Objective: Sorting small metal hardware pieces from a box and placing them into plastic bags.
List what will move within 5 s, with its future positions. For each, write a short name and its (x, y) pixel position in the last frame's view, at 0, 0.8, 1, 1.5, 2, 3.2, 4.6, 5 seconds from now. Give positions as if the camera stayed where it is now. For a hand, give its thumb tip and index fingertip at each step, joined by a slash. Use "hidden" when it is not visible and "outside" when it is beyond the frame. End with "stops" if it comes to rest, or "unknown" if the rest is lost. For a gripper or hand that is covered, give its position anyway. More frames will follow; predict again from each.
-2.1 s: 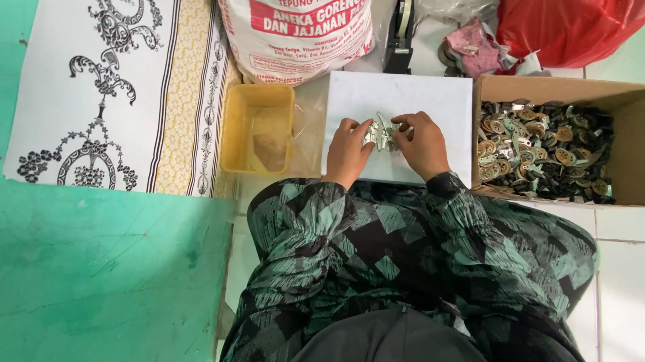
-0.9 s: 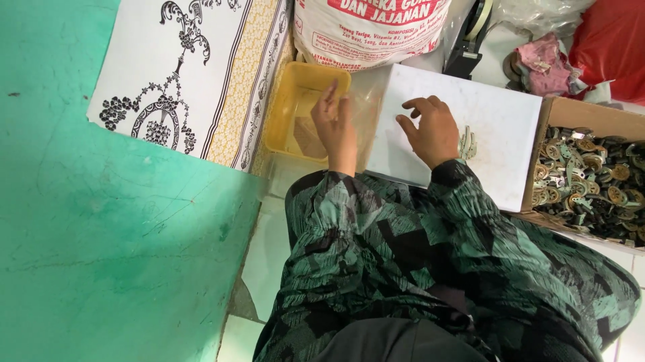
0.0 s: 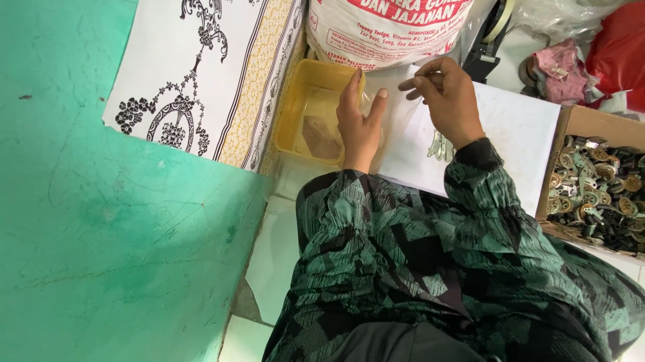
clear plastic bag: (393, 116) (472, 74) (504, 93) (478, 169) (464, 177) (453, 144) (449, 148) (451, 150)
small bunch of metal strips: hidden hidden hidden hidden hidden hidden (482, 143) (502, 145)
left hand: (385, 97)/(361, 73) (418, 133)/(419, 129) (417, 121)/(416, 111) (412, 129)/(412, 125) (401, 130)/(403, 127) (455, 163)/(453, 158) (458, 168)/(457, 160) (460, 168)/(460, 161)
right hand: (419, 82)/(422, 75) (552, 14)/(552, 14) (591, 73)/(610, 57) (551, 187)/(541, 190) (520, 206)/(520, 206) (466, 183)/(475, 170) (491, 161)/(496, 149) (502, 159)/(508, 148)

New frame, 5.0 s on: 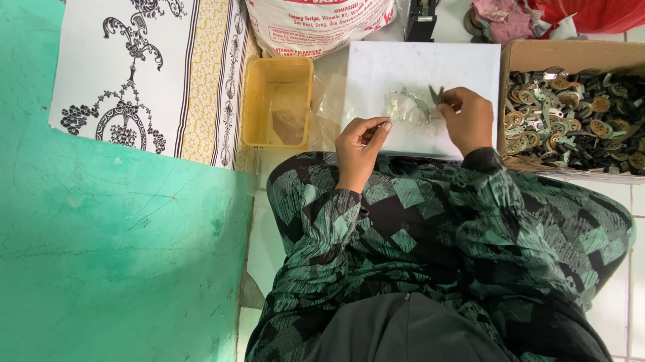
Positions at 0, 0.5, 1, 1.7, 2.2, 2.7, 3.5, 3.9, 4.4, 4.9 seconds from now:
clear plastic bag: (373, 109) (374, 105) (374, 107) (376, 106) (369, 112) (397, 102) (404, 91) (413, 87) (418, 93) (424, 92)
small bunch of metal strips: hidden hidden hidden hidden hidden hidden hidden hidden (419, 115) (485, 52)
left hand: (386, 123)/(386, 117) (386, 123)/(386, 117) (388, 123)/(387, 117) (392, 117)/(392, 113) (393, 118)/(397, 116) (375, 92)/(378, 88) (385, 71)/(388, 67) (392, 70)/(393, 67) (403, 79)/(402, 76) (408, 76)/(409, 70)
right hand: (441, 109)/(444, 98) (451, 100)/(455, 90) (434, 99)/(438, 93) (425, 95)/(431, 92) (408, 128)/(404, 125) (430, 84)/(433, 79) (418, 121)/(423, 112) (423, 122)/(428, 110) (422, 126)/(426, 117) (488, 50)/(505, 41)

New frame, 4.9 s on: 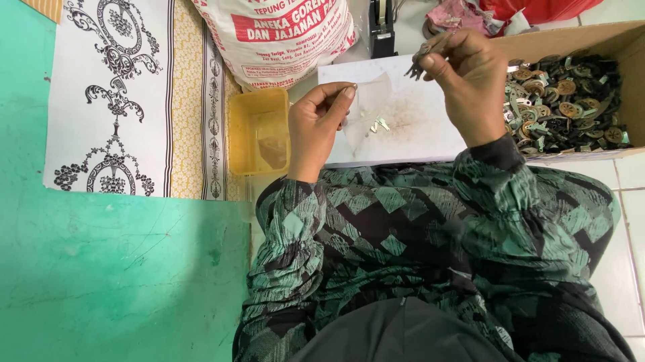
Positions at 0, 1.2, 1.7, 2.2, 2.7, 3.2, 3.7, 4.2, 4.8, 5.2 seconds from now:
clear plastic bag: (371, 107) (308, 101) (287, 100) (360, 100) (372, 106) (372, 107) (377, 105) (370, 105) (355, 101) (362, 108)
pile of flat metal pieces: (379, 125) (379, 125) (389, 118) (398, 111) (398, 117) (398, 117) (398, 117) (398, 117) (389, 119) (390, 125)
small bunch of metal strips: hidden hidden hidden hidden hidden (409, 112) (398, 60) hidden hidden hidden
left hand: (351, 95)/(354, 89) (260, 77)/(260, 63) (255, 83)/(258, 77) (333, 75)/(334, 70) (353, 83)/(354, 81) (350, 85)/(351, 81) (357, 86)/(360, 82) (345, 83)/(348, 81) (329, 78)/(332, 76) (340, 83)/(343, 80)
right hand: (421, 60)/(434, 50) (402, 53)/(401, 47) (343, 137)/(342, 117) (398, 120)/(398, 102) (403, 122)/(406, 109) (412, 110)/(412, 99) (399, 62)/(412, 34) (386, 71)/(388, 60) (399, 125)/(399, 113) (399, 128)/(399, 116)

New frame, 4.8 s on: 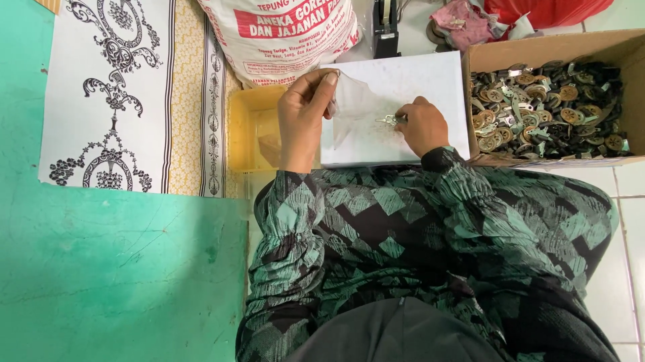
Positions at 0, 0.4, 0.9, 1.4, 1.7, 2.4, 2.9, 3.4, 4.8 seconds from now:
clear plastic bag: (358, 103) (365, 110) (370, 109) (371, 114) (366, 115) (363, 118) (362, 113) (384, 93) (371, 102)
pile of flat metal pieces: (391, 121) (391, 126) (407, 111) (370, 80) (367, 88) hidden hidden (368, 136) (349, 119)
left hand: (333, 79)/(335, 76) (344, 83)/(347, 80) (348, 83)/(351, 80) (351, 82)/(356, 78) (348, 81)/(352, 78) (348, 79)/(352, 76) (346, 80)/(351, 76) (380, 156)/(379, 133) (339, 113)/(313, 93)
right hand: (401, 127)/(401, 115) (400, 130)/(401, 118) (407, 115)/(408, 103) (372, 84)/(378, 70) (374, 91)/(376, 83) (373, 89)/(366, 80) (354, 127)/(361, 94) (390, 49)/(399, 50) (393, 76)/(392, 71)

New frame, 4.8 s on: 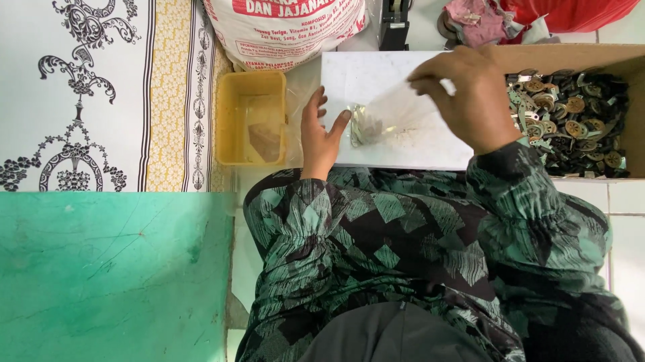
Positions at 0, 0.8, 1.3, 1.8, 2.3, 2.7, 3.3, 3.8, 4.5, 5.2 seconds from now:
clear plastic bag: (388, 109) (355, 113) (367, 116) (361, 112) (358, 109) (412, 84) (412, 124) (418, 125) (400, 109) (390, 99)
pile of flat metal pieces: (363, 125) (346, 154) (354, 149) (353, 147) (356, 142) (366, 125) (363, 140) (391, 162) (389, 151) hidden
single flat metal piece: hidden (388, 139) (409, 110) hidden hidden hidden hidden hidden hidden hidden
left hand: (348, 114)/(321, 89) (351, 118)/(336, 102) (357, 126)/(340, 110) (352, 127)/(336, 107) (322, 112)/(322, 99) (362, 130)/(364, 116) (366, 129)/(358, 117) (381, 158)/(371, 144) (386, 151)/(378, 137) (415, 153)/(415, 116)
right hand: (415, 83)/(415, 78) (399, 141)/(394, 134) (412, 116)/(410, 103) (355, 125)/(369, 99) (369, 84)/(381, 72) (470, 29)/(483, 27) (475, 100)/(478, 107) (452, 71)/(457, 61) (390, 166)/(385, 124) (410, 56)/(420, 50)

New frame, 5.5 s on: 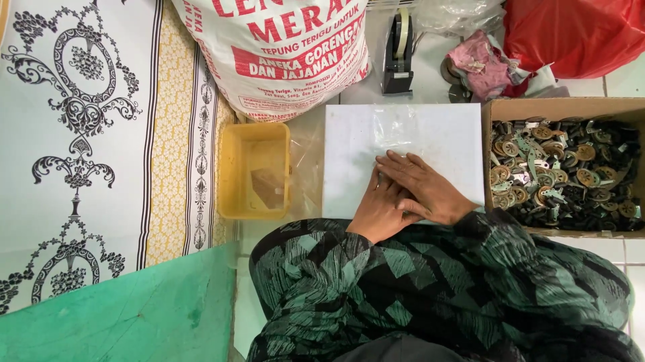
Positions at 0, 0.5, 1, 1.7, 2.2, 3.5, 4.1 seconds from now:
clear plastic bag: (396, 151) (401, 148) (406, 178) (404, 182) (407, 183) (407, 194) (406, 193)
left hand: (426, 213)/(416, 176) (429, 211)/(426, 171) (388, 166)/(387, 150) (395, 177)/(395, 166) (394, 178)/(395, 167) (398, 170)/(389, 154) (393, 178)/(391, 160)
right hand: (394, 203)/(378, 160) (406, 104)/(424, 91) (417, 151)/(418, 146) (410, 198)/(413, 181) (421, 158)/(422, 138) (427, 174)/(421, 171) (419, 175)/(422, 165)

